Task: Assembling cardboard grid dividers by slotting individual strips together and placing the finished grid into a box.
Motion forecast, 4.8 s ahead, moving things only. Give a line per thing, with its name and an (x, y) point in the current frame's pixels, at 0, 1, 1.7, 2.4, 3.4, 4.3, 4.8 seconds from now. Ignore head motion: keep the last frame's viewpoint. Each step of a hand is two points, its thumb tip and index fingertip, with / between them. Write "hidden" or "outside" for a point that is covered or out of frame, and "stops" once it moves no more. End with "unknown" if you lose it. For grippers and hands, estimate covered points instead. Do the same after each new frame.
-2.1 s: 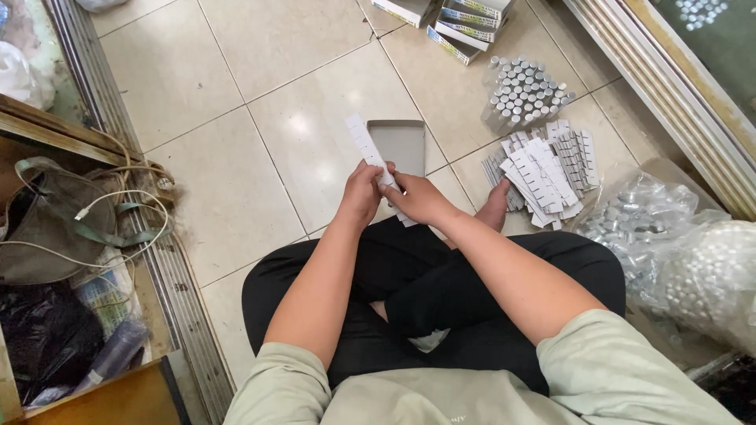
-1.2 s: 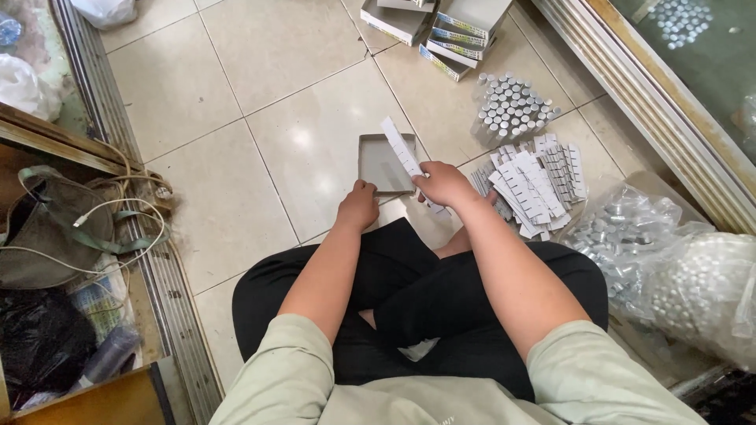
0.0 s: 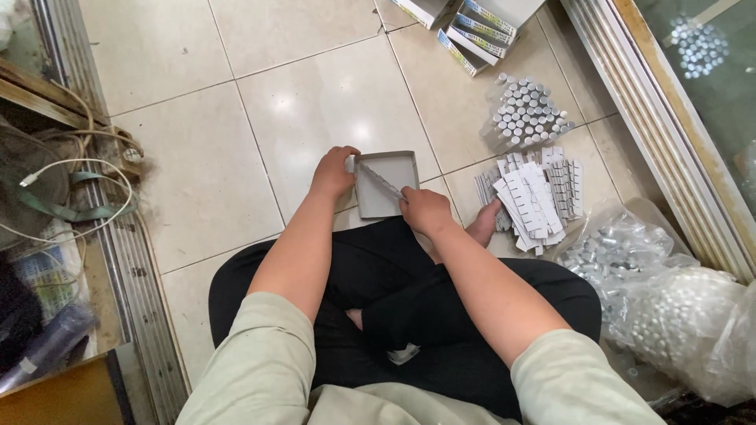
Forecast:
left hand: (352, 176)/(357, 155) (381, 194)/(385, 186) (380, 190)/(383, 184) (381, 189)/(384, 183) (365, 190)/(383, 169) (364, 203)/(381, 161) (358, 204)/(382, 162)
right hand: (405, 202)/(405, 196) (397, 199)/(398, 194) (413, 198)/(418, 189) (423, 202)/(430, 202) (413, 200)/(420, 200) (403, 196)/(409, 193) (397, 197)/(405, 193)

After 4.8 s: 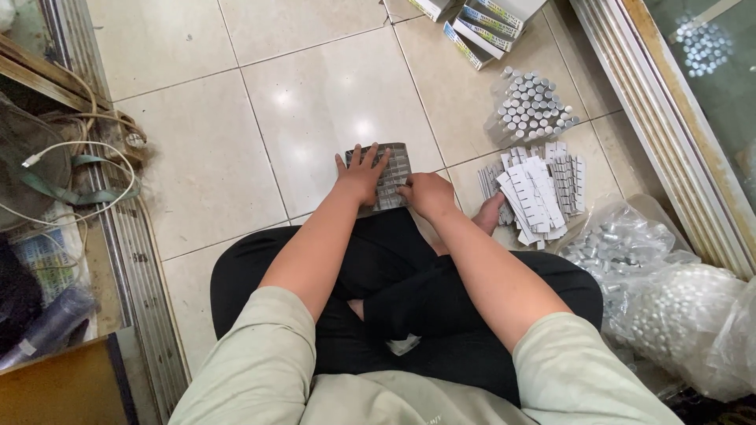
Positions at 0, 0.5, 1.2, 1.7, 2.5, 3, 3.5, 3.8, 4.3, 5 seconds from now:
left hand: (362, 197)/(387, 155) (369, 200)/(389, 158) (347, 171)/(347, 156) (350, 169)/(349, 159) (348, 159)/(350, 156) (355, 163)/(356, 160) stops

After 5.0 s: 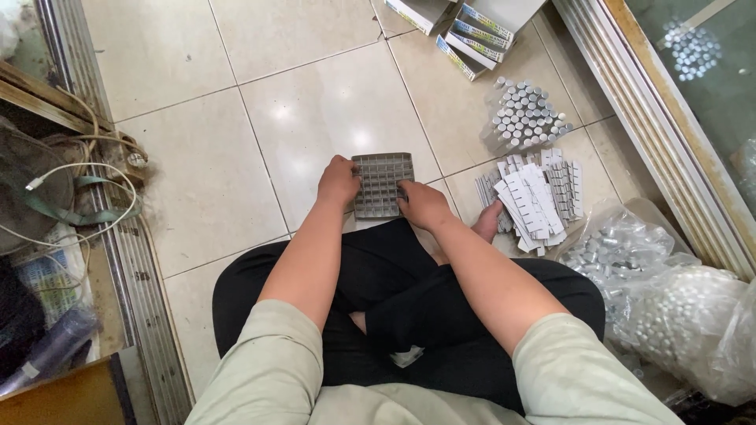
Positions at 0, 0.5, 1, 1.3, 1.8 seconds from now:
left hand: (357, 177)/(356, 170) (356, 176)/(355, 167) (351, 184)/(342, 177) (348, 191)/(345, 190) (349, 192)/(353, 195)
right hand: (400, 200)/(401, 185) (403, 198)/(402, 183) (416, 187)/(422, 183) (421, 187)/(427, 189) (422, 191)/(417, 194)

